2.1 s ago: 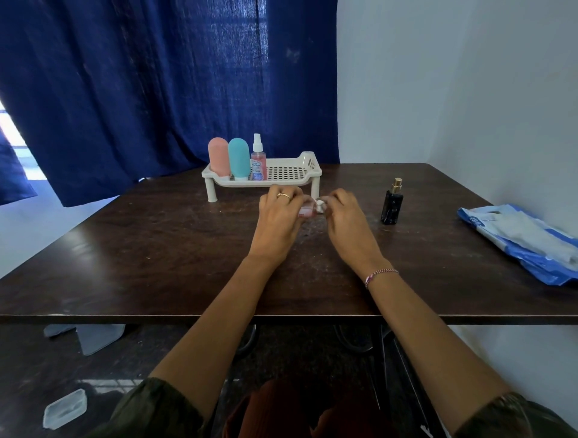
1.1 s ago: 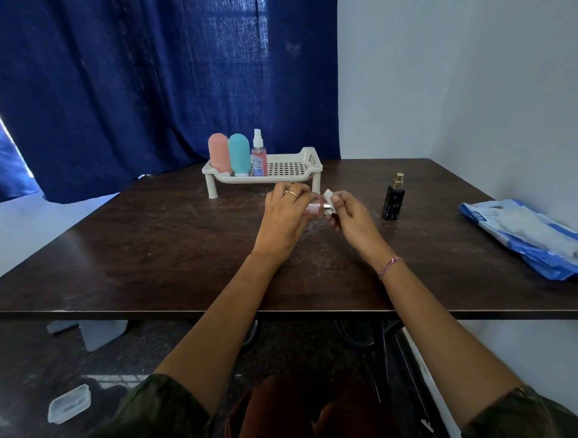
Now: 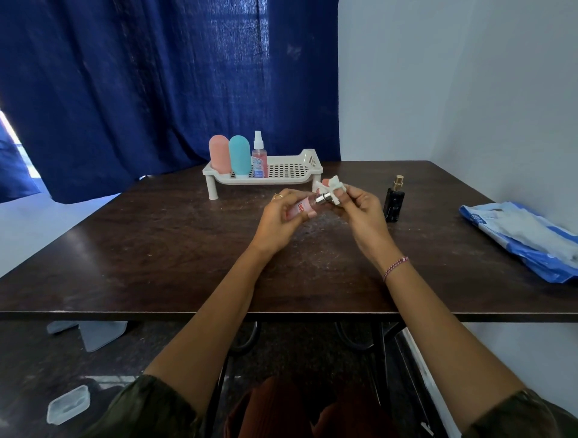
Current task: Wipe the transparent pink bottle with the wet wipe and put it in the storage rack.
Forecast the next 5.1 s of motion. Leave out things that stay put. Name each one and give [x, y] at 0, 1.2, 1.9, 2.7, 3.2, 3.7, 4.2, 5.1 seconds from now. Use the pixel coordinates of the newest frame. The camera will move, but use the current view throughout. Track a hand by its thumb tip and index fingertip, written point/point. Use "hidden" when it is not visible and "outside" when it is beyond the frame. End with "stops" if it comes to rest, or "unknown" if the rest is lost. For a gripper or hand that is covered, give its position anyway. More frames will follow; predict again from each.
transparent pink bottle with silver nozzle: [303, 207] [293, 199] [297, 206] [286, 200] [282, 199] [281, 197] [282, 197] [291, 176]
crumpled white wet wipe: [331, 190] [303, 213] [301, 213] [305, 203] [301, 205] [299, 208] [308, 227] [316, 232]
left hand: [313, 213]/[315, 195] [285, 187]/[284, 176] [289, 194]/[300, 184] [278, 189]/[283, 186] [273, 191]/[284, 192] [271, 189]/[279, 189] [278, 188]/[266, 183] [287, 187]/[281, 177]
right hand: [332, 194]/[324, 186] [310, 221]/[303, 210] [311, 218]/[305, 206] [314, 208]/[309, 192] [310, 213]/[305, 201] [307, 217]/[302, 207] [318, 225]/[309, 213] [292, 180]/[298, 172]

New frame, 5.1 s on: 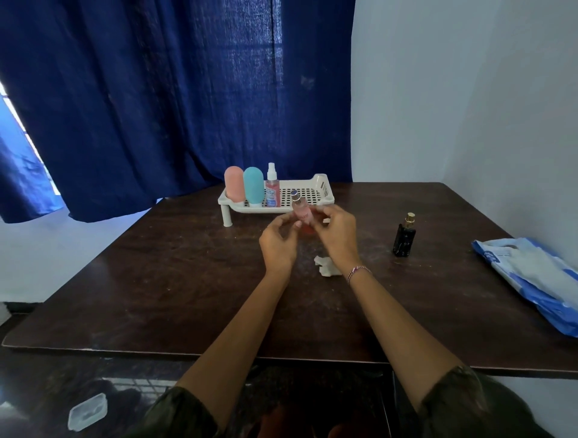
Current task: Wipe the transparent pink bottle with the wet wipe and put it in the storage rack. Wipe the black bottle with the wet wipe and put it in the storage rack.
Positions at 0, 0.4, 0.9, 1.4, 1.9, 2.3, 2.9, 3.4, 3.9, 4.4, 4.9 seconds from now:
transparent pink bottle with silver nozzle: [303, 213] [296, 183] [295, 186] stops
black bottle with gold nozzle: [405, 238] [405, 238] [405, 238] [405, 238] [405, 238] [405, 238] [405, 238] [405, 237] [405, 237] [374, 229] [321, 232]
left hand: [299, 223]/[293, 212] [290, 192]/[290, 187] [294, 190]/[291, 190] [293, 194]/[289, 190] [288, 194]/[284, 189] [289, 194]/[286, 187] [321, 211]/[319, 202] [379, 221]/[377, 212] [401, 238]/[400, 223] [371, 226]/[366, 211] [317, 230]/[312, 215]
right hand: [304, 216]/[310, 207] [299, 190]/[303, 178] [297, 191]/[301, 181] [298, 195]/[299, 186] [301, 198]/[300, 188] [301, 196]/[298, 190] [336, 219]/[329, 215] [404, 220]/[400, 204] [425, 240]/[424, 229] [388, 232]/[384, 222] [334, 237]/[330, 226]

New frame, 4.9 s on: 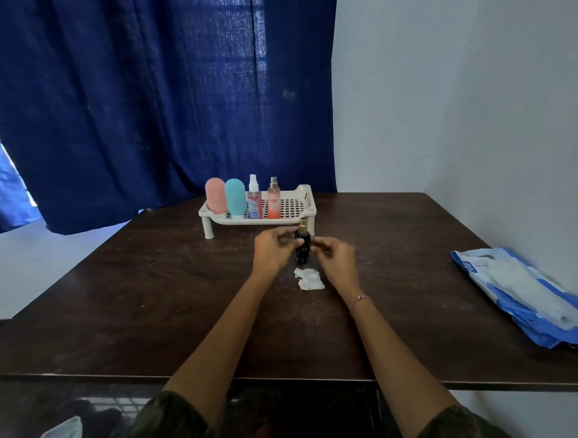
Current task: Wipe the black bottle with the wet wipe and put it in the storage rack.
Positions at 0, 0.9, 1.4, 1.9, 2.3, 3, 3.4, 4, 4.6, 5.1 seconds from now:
crumpled white wet wipe: [309, 279] [309, 273] [301, 244] [301, 243] [299, 273] [305, 275] [312, 246] [311, 246] [299, 266] [302, 272]
black bottle with gold nozzle: [303, 245] [300, 248] [300, 254] [300, 254] [296, 250] [299, 251] [308, 260] [306, 259] [300, 255] [300, 254]
left hand: [298, 243]/[293, 228] [297, 246]/[296, 214] [294, 233]/[301, 220] [294, 234]/[298, 222] [292, 232]/[295, 221] [296, 233]/[300, 224] [303, 237]/[308, 227] [304, 236]/[311, 228] [301, 235]/[304, 225] [298, 233]/[302, 225]
right hand: [315, 249]/[311, 238] [305, 278]/[301, 264] [305, 251]/[301, 236] [306, 248]/[302, 237] [309, 277]/[302, 273] [308, 273]/[300, 265] [312, 256]/[308, 244] [312, 251]/[308, 240] [301, 268]/[295, 254] [303, 276]/[297, 267]

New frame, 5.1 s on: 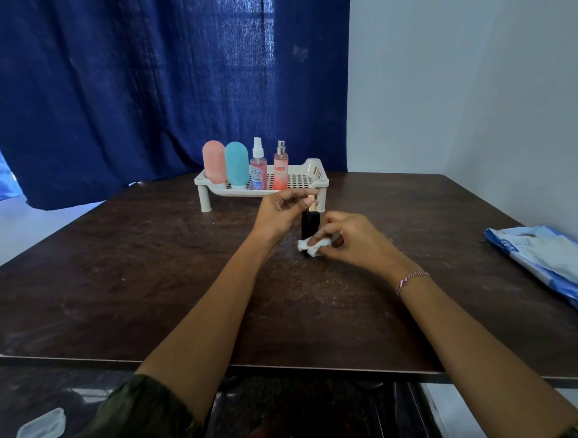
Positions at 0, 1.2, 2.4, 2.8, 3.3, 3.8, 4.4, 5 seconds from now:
crumpled white wet wipe: [313, 246] [321, 218] [322, 210] [306, 226] [304, 223] [301, 223] [319, 199] [308, 206]
black bottle with gold nozzle: [311, 226] [314, 234] [307, 221] [302, 214] [299, 212] [295, 209] [310, 221] [302, 218]
left hand: [310, 201]/[314, 192] [314, 203]/[318, 193] [309, 197]/[321, 189] [302, 192]/[315, 186] [296, 190]/[308, 183] [294, 185]/[309, 187] [314, 197]/[326, 198] [304, 190]/[320, 190]
right hand: [316, 250]/[308, 240] [321, 225]/[318, 211] [322, 217]/[318, 202] [310, 231]/[304, 217] [307, 229]/[302, 215] [301, 234]/[296, 215] [326, 207]/[325, 193] [315, 216]/[311, 200]

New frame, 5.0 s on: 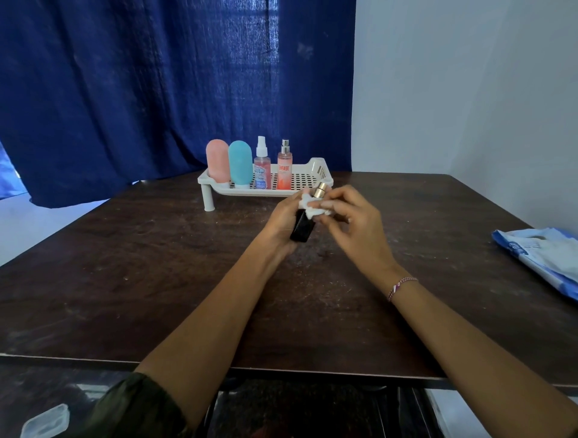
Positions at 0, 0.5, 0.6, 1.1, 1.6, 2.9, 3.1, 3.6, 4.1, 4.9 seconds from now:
crumpled white wet wipe: [312, 207] [330, 200] [332, 199] [322, 200] [299, 226] [340, 210] [329, 210] [334, 218] [337, 222] [333, 212]
black bottle with gold nozzle: [306, 219] [313, 220] [313, 219] [308, 215] [304, 206] [320, 222] [313, 218] [314, 222] [322, 229] [313, 213]
left hand: [309, 190]/[324, 190] [317, 192]/[331, 198] [319, 191]/[333, 197] [305, 189]/[321, 188] [297, 181]/[327, 187] [317, 197]/[318, 219] [310, 192]/[311, 220] [314, 197]/[314, 221] [322, 202]/[319, 226] [308, 187]/[319, 204]
right hand: [320, 217]/[315, 201] [330, 201]/[330, 189] [331, 201]/[330, 190] [324, 211]/[321, 196] [309, 228]/[299, 216] [328, 213]/[334, 203] [329, 219]/[323, 207] [326, 223]/[324, 200] [330, 214]/[327, 207] [334, 208]/[327, 199]

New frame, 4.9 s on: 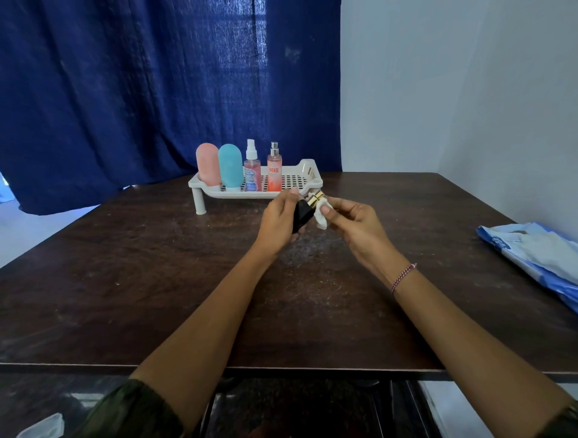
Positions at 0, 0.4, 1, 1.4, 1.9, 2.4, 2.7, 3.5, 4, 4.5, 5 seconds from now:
crumpled white wet wipe: [322, 212] [322, 208] [303, 210] [307, 214] [314, 214] [308, 215] [328, 203] [302, 257] stops
black bottle with gold nozzle: [303, 214] [310, 214] [287, 205] [294, 213] [296, 211] [301, 210] [313, 218] [285, 199] [296, 195] [298, 161] [300, 168]
left hand: [296, 188]/[309, 205] [305, 186]/[324, 192] [273, 184]/[296, 185] [284, 196]/[307, 197] [284, 194]/[310, 201] [293, 191]/[315, 198] [304, 192]/[327, 195] [280, 179]/[284, 179] [290, 184]/[288, 184] [288, 162]/[297, 170] [292, 166]/[297, 173]
right hand: [322, 208]/[316, 200] [317, 204]/[317, 193] [303, 216]/[305, 198] [303, 213]/[305, 203] [306, 211]/[311, 206] [307, 213]/[305, 202] [320, 201]/[321, 190] [303, 238]/[303, 216] [289, 208]/[304, 189] [294, 174]/[303, 154] [297, 177]/[304, 161]

